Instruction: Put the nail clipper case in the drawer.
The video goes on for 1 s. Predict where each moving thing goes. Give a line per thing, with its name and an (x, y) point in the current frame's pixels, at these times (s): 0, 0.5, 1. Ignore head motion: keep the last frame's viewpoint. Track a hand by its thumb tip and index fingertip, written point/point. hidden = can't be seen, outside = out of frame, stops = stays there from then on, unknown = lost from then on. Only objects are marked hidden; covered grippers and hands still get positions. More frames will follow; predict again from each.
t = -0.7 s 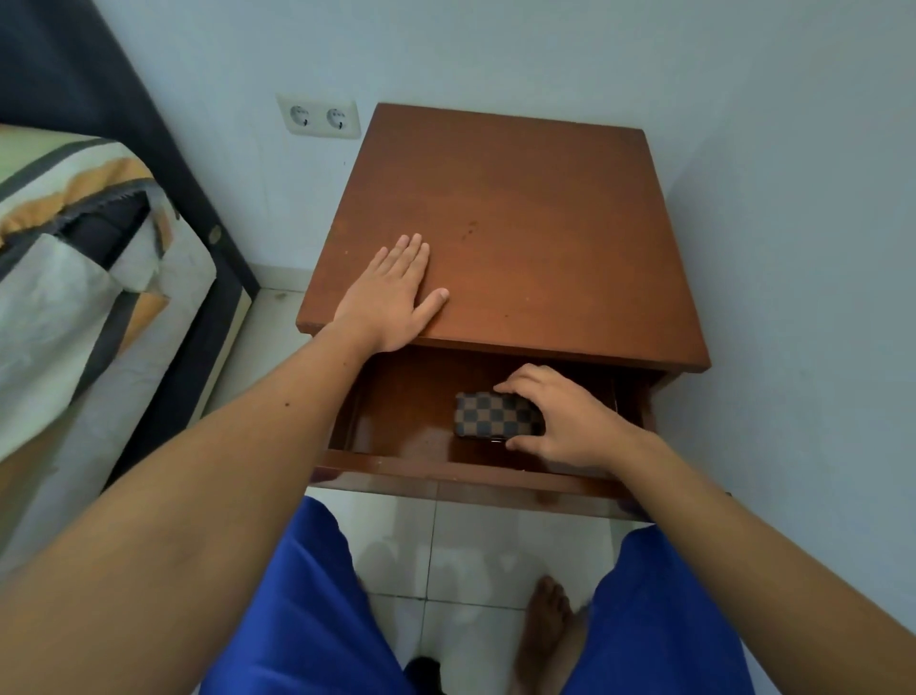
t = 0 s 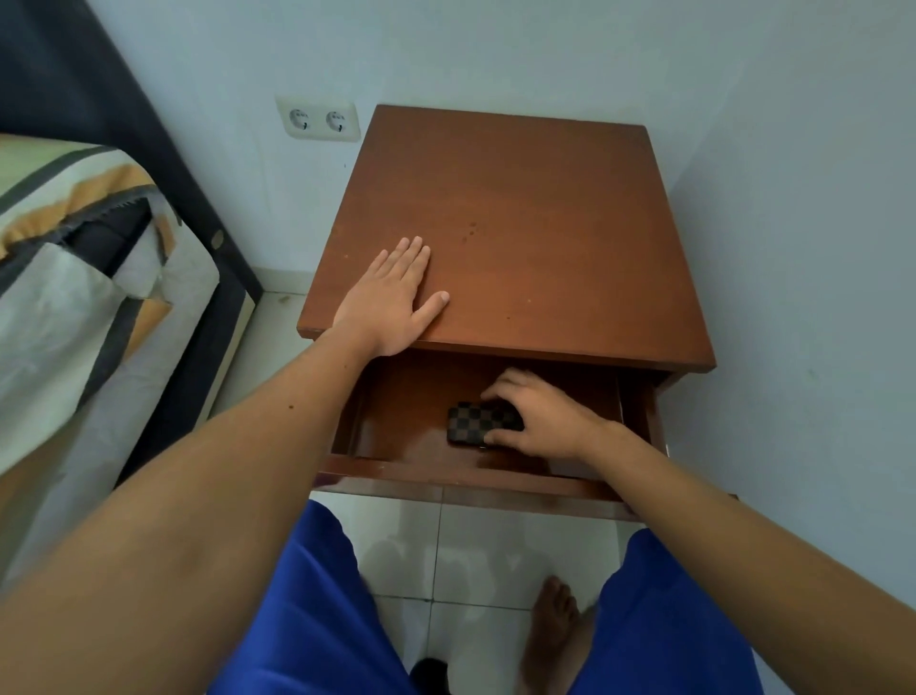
brown wooden drawer: (491, 484) (493, 483) (497, 393)
right hand: (486, 436)/(483, 393) (474, 486)/(498, 365) (487, 381)/(520, 307)

